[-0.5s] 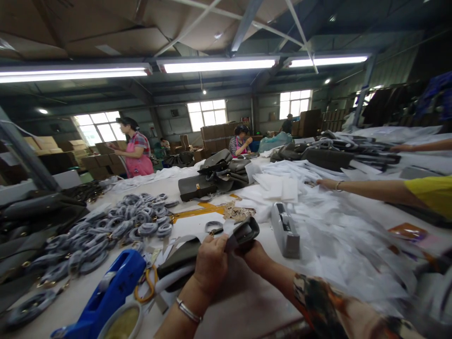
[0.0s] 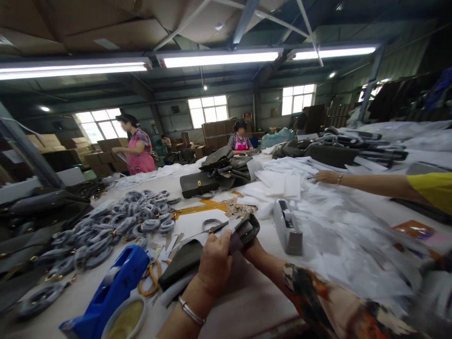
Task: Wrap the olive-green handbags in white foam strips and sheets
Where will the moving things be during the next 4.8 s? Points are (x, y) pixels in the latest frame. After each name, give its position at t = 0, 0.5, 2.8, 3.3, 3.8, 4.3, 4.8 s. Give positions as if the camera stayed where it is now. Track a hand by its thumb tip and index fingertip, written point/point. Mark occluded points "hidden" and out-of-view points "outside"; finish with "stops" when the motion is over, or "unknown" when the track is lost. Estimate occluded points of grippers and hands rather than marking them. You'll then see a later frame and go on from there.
olive-green handbag with gold clasp and foam sheet under its flap: (206, 250) (207, 253) (196, 242) (202, 245) (206, 246) (209, 253) (215, 259)
white foam strip: (234, 242) (235, 244) (209, 240) (236, 254) (240, 260) (242, 271) (242, 262)
left hand: (222, 255)/(231, 231) (226, 255)/(231, 233) (202, 248)/(202, 228) (215, 242)/(214, 224) (220, 241)/(220, 224) (230, 258)/(236, 239) (238, 279)/(244, 265)

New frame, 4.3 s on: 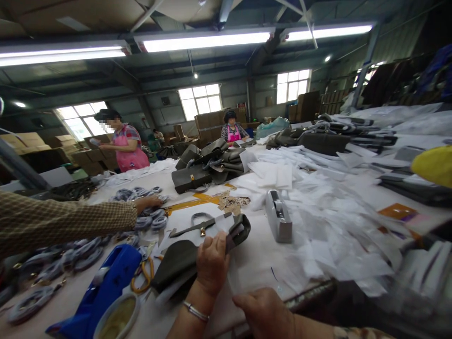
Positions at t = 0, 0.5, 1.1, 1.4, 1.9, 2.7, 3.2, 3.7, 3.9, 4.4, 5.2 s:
white foam strip: (232, 264) (232, 255) (227, 250) (226, 245) (227, 254) (225, 243) stops
left hand: (220, 252)/(226, 233) (229, 271)/(234, 258) (231, 267)/(238, 260) (231, 264)/(236, 267) (227, 284)/(236, 264) (230, 260)/(233, 274) (230, 262)/(232, 274) (230, 267)/(228, 258) (229, 271)/(226, 246) (229, 273)/(226, 261) (228, 275)/(227, 273)
right hand: (246, 319)/(235, 311) (241, 303)/(235, 311) (242, 264)/(231, 244) (231, 265)/(227, 268) (237, 292)/(237, 304) (234, 261)/(235, 250) (236, 260)/(227, 253) (235, 258)/(232, 265) (233, 262)/(230, 268) (237, 260)/(233, 266) (231, 267)/(232, 275)

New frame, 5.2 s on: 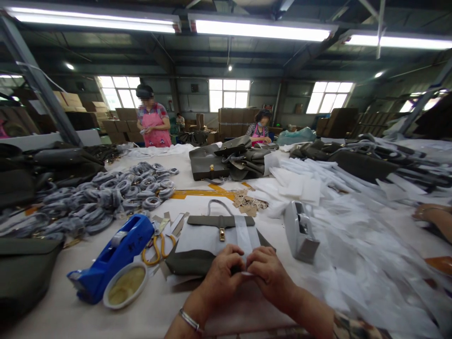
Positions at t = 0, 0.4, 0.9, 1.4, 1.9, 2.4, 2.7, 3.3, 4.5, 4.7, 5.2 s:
white foam strip: (244, 243) (246, 254) (245, 255) (245, 259) (246, 260) (245, 259) (243, 246) (242, 242) stops
left hand: (245, 276)/(245, 274) (237, 279)/(248, 267) (241, 271)/(247, 268) (244, 271)/(248, 263) (241, 271)/(247, 260) (243, 269)/(247, 258) (243, 274)/(250, 259) (242, 259)/(243, 266) (238, 259)/(240, 262) stops
right hand: (250, 270)/(250, 278) (256, 288)/(252, 299) (252, 308)/(249, 315) (252, 313)/(255, 328) (252, 330)/outside (251, 332)/outside (245, 272)/(252, 287) (240, 231)/(245, 238) (244, 236)/(243, 237) stops

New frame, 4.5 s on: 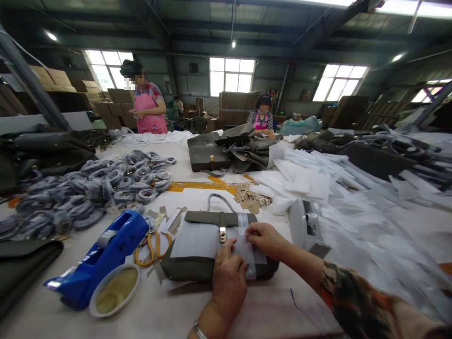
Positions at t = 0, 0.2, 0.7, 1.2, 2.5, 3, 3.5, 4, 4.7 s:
left hand: (240, 264)/(243, 269) (241, 264)/(244, 270) (240, 264)/(243, 270) (240, 265)/(244, 272) (243, 267)/(252, 260) (253, 272)/(252, 256) stops

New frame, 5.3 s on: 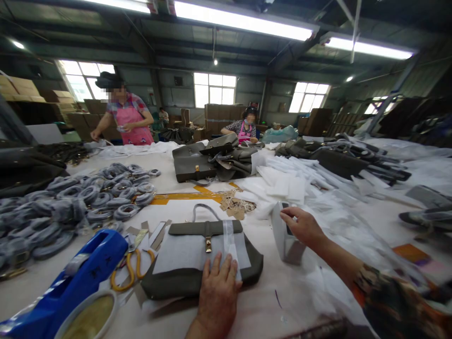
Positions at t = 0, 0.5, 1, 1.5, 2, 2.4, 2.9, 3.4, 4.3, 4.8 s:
piece of clear tape: hidden (293, 232) (275, 255) (229, 249) (229, 247) (229, 245) (229, 245) hidden hidden hidden
piece of clear tape: hidden hidden hidden hidden hidden hidden hidden (294, 232) (245, 250) (229, 246)
right hand: (281, 215)/(279, 216) (295, 232)/(294, 239) (279, 264)/(274, 261) (242, 263)/(227, 251) unknown

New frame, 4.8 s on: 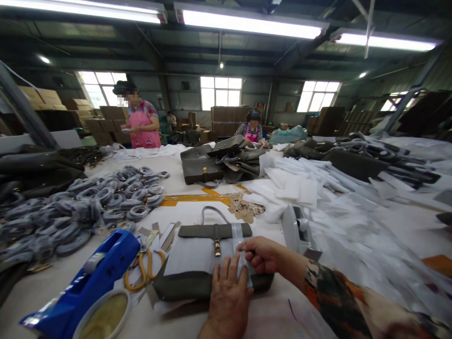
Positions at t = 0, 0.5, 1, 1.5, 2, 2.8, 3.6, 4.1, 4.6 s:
olive-green handbag with gold clasp and foam sheet under its flap: (213, 262) (213, 262) (213, 262) (213, 262) (213, 262) (230, 263) (241, 262) stops
white foam strip: (240, 254) (240, 254) (240, 254) (240, 254) (240, 254) (254, 253) (262, 252) stops
left hand: (246, 283)/(247, 267) (243, 282)/(246, 265) (253, 288)/(247, 267) (244, 287)/(247, 266) (247, 287)/(248, 266) (200, 312)/(202, 271) (203, 294)/(216, 274) (211, 298)/(222, 278) (215, 299)/(225, 279)
right hand: (241, 249)/(242, 251) (240, 254)/(235, 251) (240, 262)/(235, 250) (241, 261)/(234, 247) (242, 266)/(235, 250) (279, 285)/(252, 260) (231, 300)/(218, 278) (234, 302)/(222, 280) (230, 303)/(223, 276)

